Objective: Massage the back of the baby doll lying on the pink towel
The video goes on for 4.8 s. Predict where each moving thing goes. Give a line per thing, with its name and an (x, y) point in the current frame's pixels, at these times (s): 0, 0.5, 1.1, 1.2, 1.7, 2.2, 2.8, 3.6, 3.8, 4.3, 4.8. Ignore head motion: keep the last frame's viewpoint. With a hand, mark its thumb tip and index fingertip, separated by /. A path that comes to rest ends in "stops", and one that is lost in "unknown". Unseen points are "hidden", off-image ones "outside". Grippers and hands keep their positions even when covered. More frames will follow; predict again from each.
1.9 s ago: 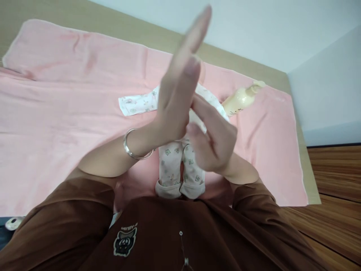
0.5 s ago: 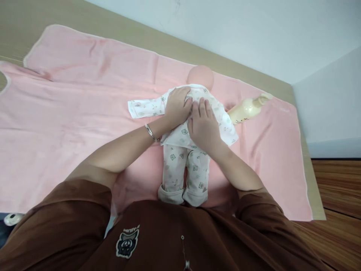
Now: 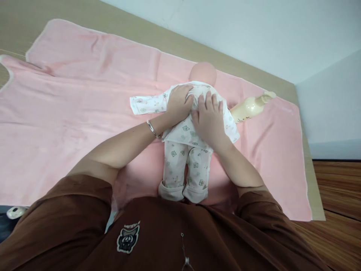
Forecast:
left hand: (191, 96)/(194, 89) (191, 95)/(194, 89) (190, 95)/(194, 89) (190, 94)/(194, 89) (200, 107)/(198, 101) (198, 99)/(196, 94) (194, 97)/(193, 92) (194, 95)/(191, 94) (194, 96)/(189, 95) (194, 97)/(193, 96) (193, 98)/(194, 97)
right hand: (194, 111)/(199, 96) (200, 104)/(205, 92) (197, 106)/(202, 92) (191, 113)/(193, 96) (204, 97)/(212, 86) (203, 104)/(204, 94) (198, 107)/(203, 93) (202, 102)/(205, 93) (202, 100)/(208, 92) stops

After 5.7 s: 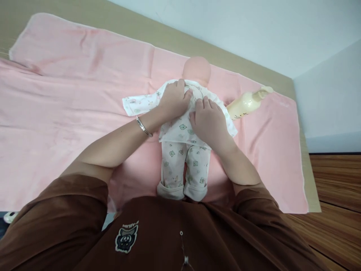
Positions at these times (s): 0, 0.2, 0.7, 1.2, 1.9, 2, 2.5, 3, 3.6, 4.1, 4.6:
left hand: (187, 89)/(187, 89) (191, 97)/(192, 96) (190, 91)/(187, 88) (184, 87)/(186, 97) (186, 90)/(185, 89) (186, 90)/(185, 88) (189, 87)/(184, 89) (188, 88)/(184, 90) (186, 90)/(185, 92) (192, 103)/(195, 102) (185, 93)/(188, 94)
right hand: (193, 111)/(197, 100) (199, 95)/(202, 93) (195, 100)/(198, 96) (197, 105)/(198, 91) (196, 95)/(201, 91) (196, 96)/(202, 91) (195, 96)/(201, 95) (198, 96)/(203, 90) (196, 96)/(202, 90) (198, 93)/(203, 89) (195, 104)/(197, 94)

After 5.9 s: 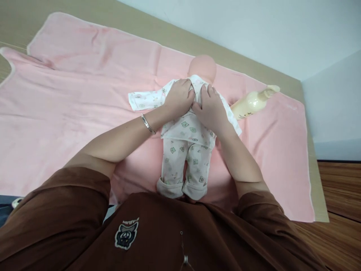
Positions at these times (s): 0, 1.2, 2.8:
left hand: (191, 89)/(194, 91) (190, 89)/(194, 86) (222, 87)/(228, 81)
right hand: (197, 103)/(201, 87) (196, 101)/(192, 84) unknown

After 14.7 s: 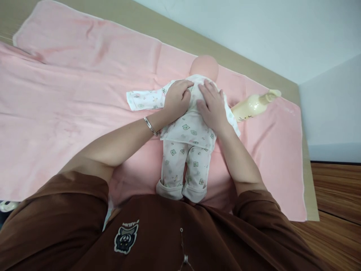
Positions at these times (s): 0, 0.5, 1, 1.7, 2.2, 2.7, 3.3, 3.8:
left hand: (186, 92)/(195, 86) (185, 92)/(194, 86) (186, 91)/(194, 86) (187, 92)/(191, 86) (195, 95)/(195, 87) (197, 90)/(197, 85) (196, 90)/(196, 91) (197, 99)/(201, 93)
right hand: (198, 103)/(196, 88) (197, 107)/(203, 91) (197, 104)/(196, 89) (194, 114)/(198, 96) (207, 95)/(213, 86) (201, 106)/(204, 91) (197, 106)/(204, 90) (202, 102)/(209, 89)

